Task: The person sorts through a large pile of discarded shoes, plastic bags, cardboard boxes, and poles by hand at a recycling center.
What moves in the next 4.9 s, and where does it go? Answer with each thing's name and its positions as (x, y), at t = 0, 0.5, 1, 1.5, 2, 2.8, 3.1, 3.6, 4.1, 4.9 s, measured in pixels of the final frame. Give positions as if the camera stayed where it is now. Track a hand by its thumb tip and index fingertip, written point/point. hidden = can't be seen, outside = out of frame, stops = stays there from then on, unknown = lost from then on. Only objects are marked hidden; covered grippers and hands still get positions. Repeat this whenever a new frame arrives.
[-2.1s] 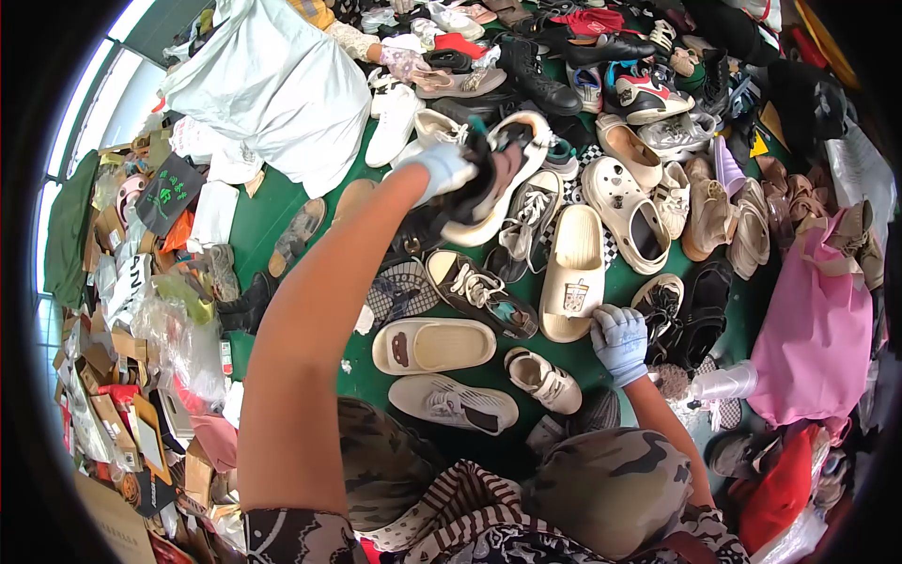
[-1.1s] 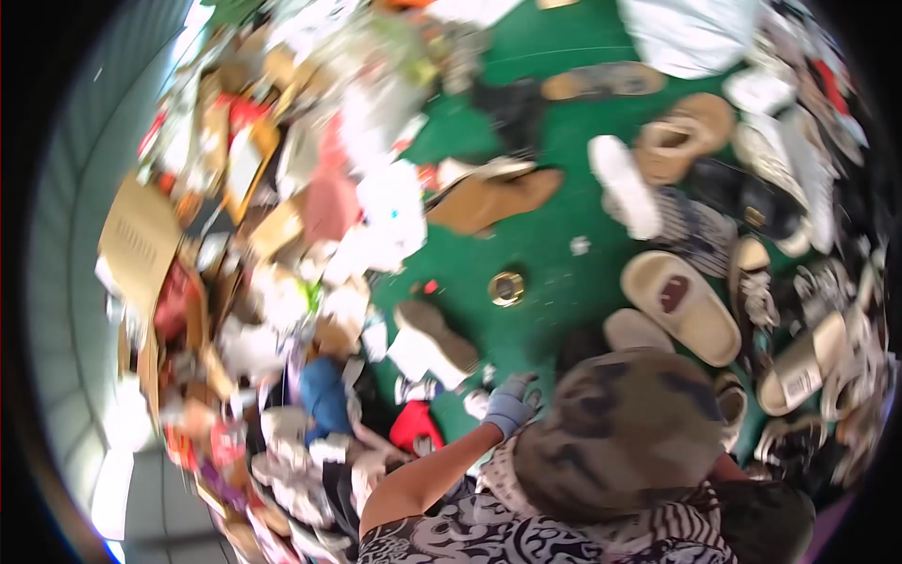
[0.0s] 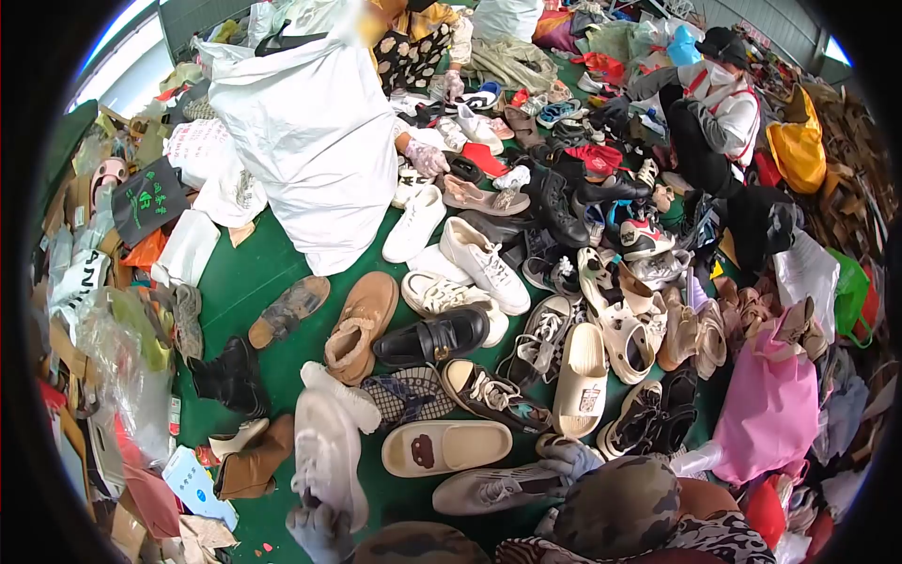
white and pale lilac sneaker: (328, 454) (432, 312) (454, 279) (522, 236) (551, 236) (530, 237) (528, 238) (532, 264) (523, 270) (523, 270)
left hand: (345, 520)/(329, 509) (406, 369)/(403, 357) (431, 327)/(429, 312) (492, 273)/(506, 243) (529, 265)/(535, 247) (527, 270)/(528, 245) (531, 257)/(532, 246) (549, 318)/(550, 296) (378, 432)/(369, 417) (236, 492)/(231, 494)
right hand: (551, 487)/(544, 462) (566, 488)/(567, 460) (581, 502)/(585, 478) (593, 469)/(595, 446) (598, 466)/(600, 443) (596, 466)/(598, 444) (599, 448)/(601, 425) (598, 438)/(597, 414) (603, 432)/(601, 407) (416, 339)/(395, 328)

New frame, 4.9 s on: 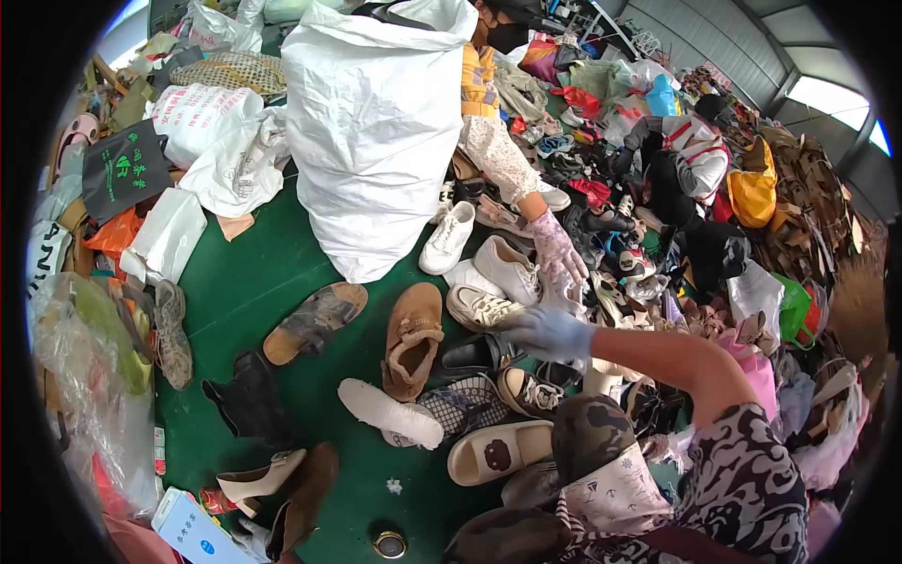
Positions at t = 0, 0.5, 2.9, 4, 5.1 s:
brown heeled ankle boot: (302, 505) (302, 505) (302, 505) (359, 459) (373, 441)
left hand: (260, 540)/(253, 542) (248, 515)/(233, 521) unknown
right hand: (523, 347)/(506, 338) (161, 373)/(172, 329) unknown

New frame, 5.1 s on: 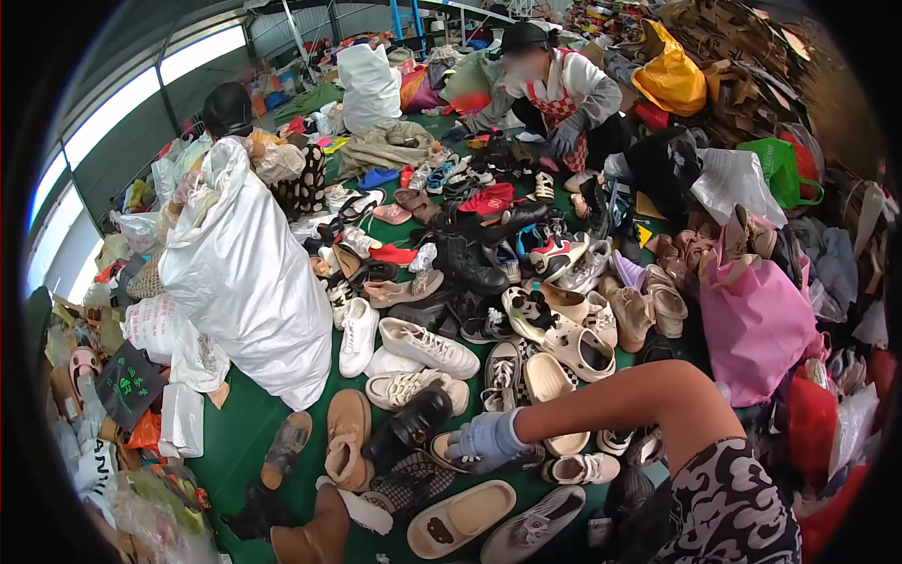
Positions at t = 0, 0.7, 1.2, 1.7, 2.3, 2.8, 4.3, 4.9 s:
brown heeled ankle boot: (316, 530) (478, 385) (518, 279) (609, 222) (667, 255) (646, 258) stops
tan lace-up boot: (629, 313) (629, 313) (629, 313) (629, 313) (629, 313) (629, 313) (577, 216) (439, 214)
left hand: outside/(315, 563) (441, 375)/(417, 353) (391, 441)/(384, 442) (428, 460)/(415, 452) (448, 474)/(435, 464) (466, 487)/(452, 480) (462, 506)/(454, 493) (479, 532)/(464, 517)
right hand: (487, 466)/(455, 449) (522, 390)/(516, 411) (539, 308)/(533, 306) (611, 257)/(610, 252) (672, 291)/(666, 289) (634, 313)/(642, 308) (590, 214)/(596, 207) (566, 214)/(557, 212)

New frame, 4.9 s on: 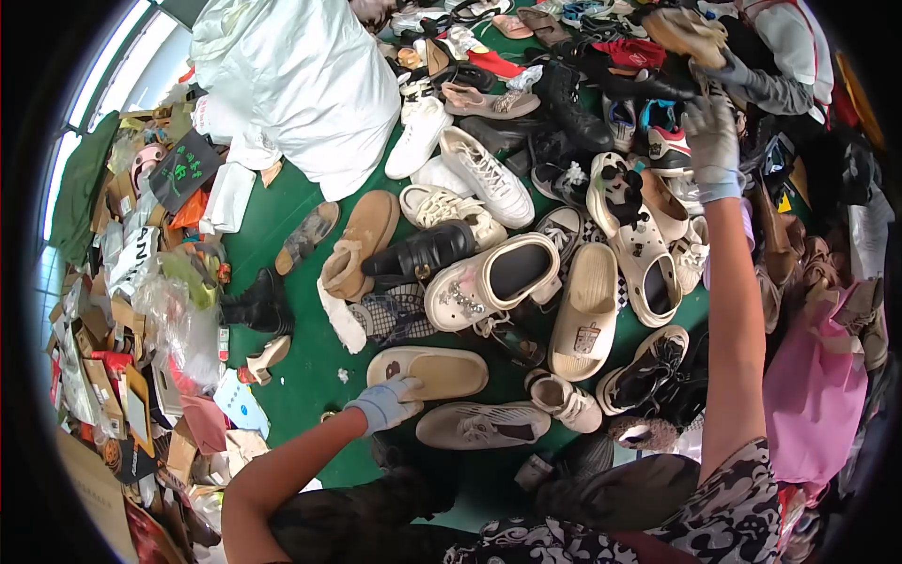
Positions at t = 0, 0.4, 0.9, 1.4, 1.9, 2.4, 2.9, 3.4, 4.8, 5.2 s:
cream platform clog with charms: (492, 282) (484, 288) (505, 281) (544, 252) (754, 225) (761, 274) (759, 277) (780, 279) (775, 302) (775, 302)
left hand: (418, 406)/(418, 382) (404, 403)/(403, 383) (394, 446)/(381, 441) (417, 423)/(415, 408) (409, 415)/(404, 407) (357, 398)/(359, 385) (381, 407)/(388, 401) (396, 414)/(399, 407) (400, 405)/(392, 396) (405, 404)/(397, 393)
right hand: (714, 107)/(704, 98) (522, 276)/(510, 231) (544, 274)/(538, 244) (583, 247)/(585, 225) (749, 260)/(744, 253) (752, 298)/(765, 302) (754, 300)/(772, 302) (766, 308)/(756, 309) (689, 232)/(687, 229) (629, 245)/(658, 212)

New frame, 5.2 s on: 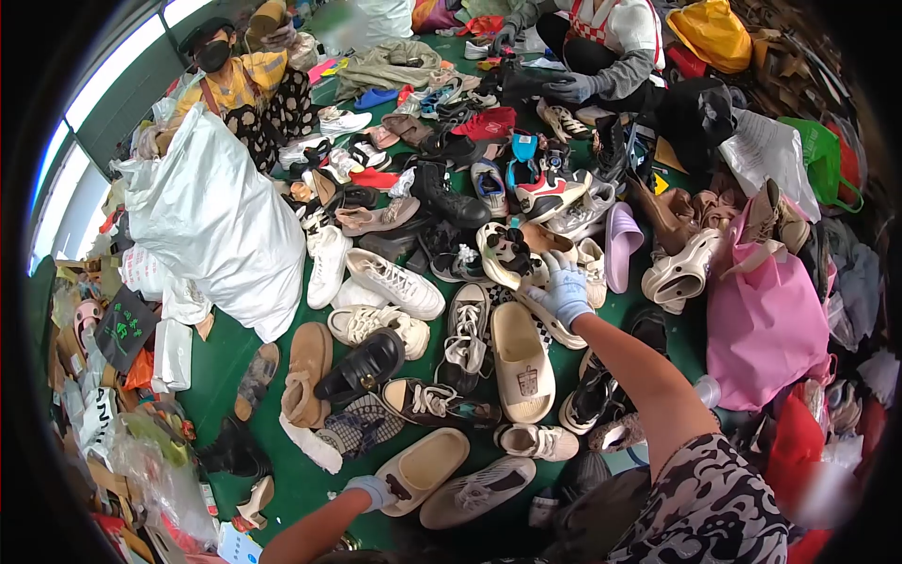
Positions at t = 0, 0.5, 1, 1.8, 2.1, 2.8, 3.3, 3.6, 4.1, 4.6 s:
black, pink and white chunky sneaker: (506, 254) (498, 249) (492, 284) stops
beige flat shoe: (548, 243) (548, 243) (548, 243) (543, 247) (546, 249) (539, 234) (528, 236) stops
left hand: (398, 500)/(388, 494) (393, 501)/(383, 495) (394, 499)/(383, 497) (406, 474)/(395, 476) (409, 464)/(397, 466) (410, 455)/(397, 457) (411, 452)/(397, 453) (410, 452)/(396, 453) (410, 453)/(396, 454) (411, 464)/(397, 464)
right hand: (528, 291)/(542, 254) (494, 305)/(492, 297) (523, 324)/(503, 294) (566, 270)/(564, 268) (569, 278)/(565, 274) (568, 269)/(565, 262) (557, 275)/(555, 262) (557, 275)/(556, 264) (534, 307)/(535, 279) (535, 311)/(531, 277)

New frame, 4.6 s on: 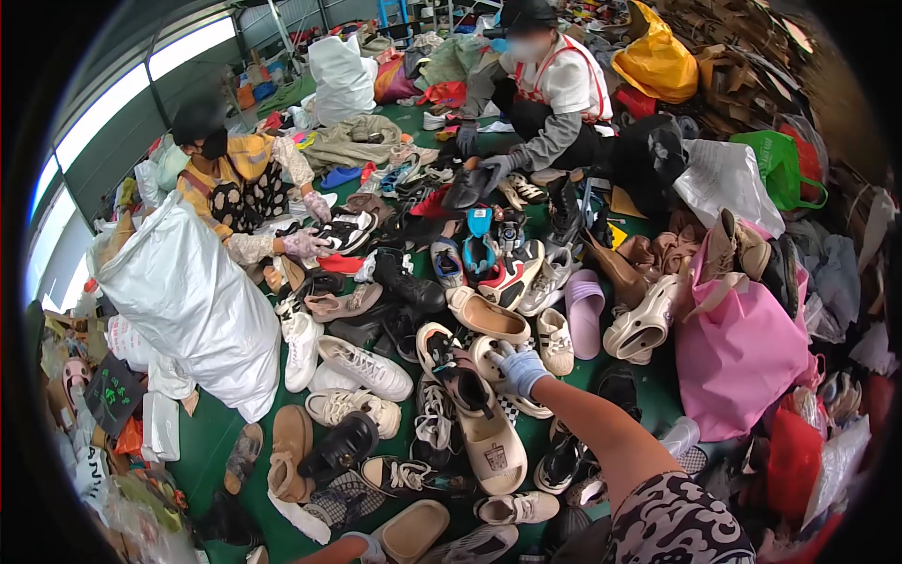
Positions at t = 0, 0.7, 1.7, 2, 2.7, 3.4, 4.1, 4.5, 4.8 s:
black platform boot: (228, 519) (228, 519) (228, 519) (228, 519) (225, 523) (301, 378) (487, 210) (519, 213) (519, 213)
left hand: (395, 533)/(383, 534) (395, 551)/(382, 550) (286, 555)/(271, 550) (234, 532)/(222, 545) (204, 544)/(210, 531) (265, 405)/(282, 392) (469, 212)/(477, 213) (444, 361)/(439, 343) (397, 349)/(383, 333)
right hand: (497, 386)/(490, 354) (517, 386)/(504, 355) (521, 421)/(506, 396) (534, 430)/(525, 415) (522, 437)/(519, 426) (527, 446)/(524, 438) stops

